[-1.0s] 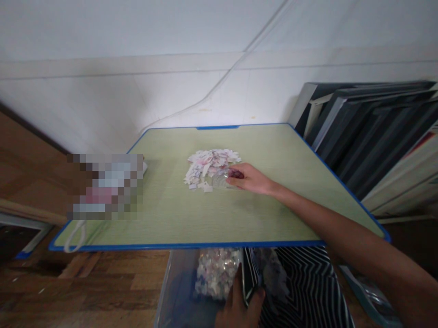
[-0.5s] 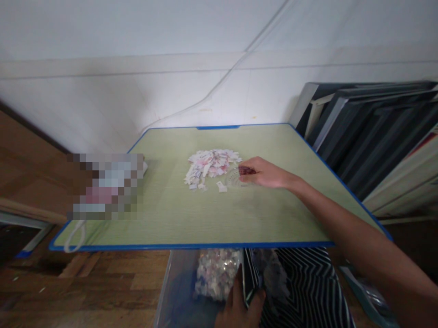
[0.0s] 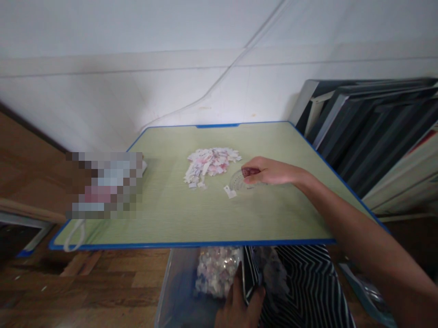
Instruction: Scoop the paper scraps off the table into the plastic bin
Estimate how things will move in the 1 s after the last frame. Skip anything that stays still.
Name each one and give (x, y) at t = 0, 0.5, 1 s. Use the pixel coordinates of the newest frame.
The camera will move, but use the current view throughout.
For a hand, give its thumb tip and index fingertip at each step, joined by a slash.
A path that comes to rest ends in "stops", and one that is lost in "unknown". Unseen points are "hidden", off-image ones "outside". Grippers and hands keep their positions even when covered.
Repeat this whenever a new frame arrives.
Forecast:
clear plastic protractor: (240, 180) (274, 210) (275, 216)
larger white paper scrap: (230, 191) (270, 233) (274, 239)
left hand: (253, 318)/(261, 289) (250, 326)/(260, 288) (248, 327)/(258, 287)
right hand: (244, 182)/(254, 180) (277, 213)/(284, 209) (277, 220)/(287, 214)

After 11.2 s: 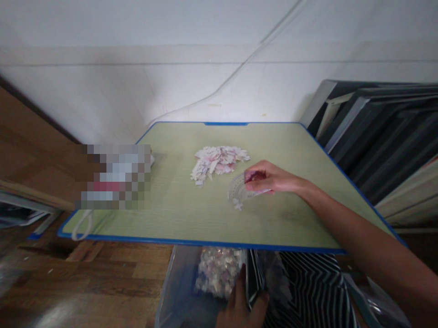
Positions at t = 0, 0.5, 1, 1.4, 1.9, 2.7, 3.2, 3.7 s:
clear plastic protractor: (240, 190) (260, 201) (265, 211) (245, 186) (276, 219) (262, 211) (258, 204) (257, 163)
irregular white paper scrap: (238, 207) (258, 223) (278, 246) (278, 246) hidden hidden hidden hidden
small square paper scrap: (235, 200) (235, 201) (235, 201) (236, 201) (286, 244) hidden hidden hidden
right hand: (244, 191)/(253, 192) (263, 204)/(272, 200) (268, 211)/(275, 205) (249, 187)/(258, 187) (280, 224)/(286, 213) (271, 214)/(274, 208) (267, 202)/(273, 201) (266, 165)/(266, 167)

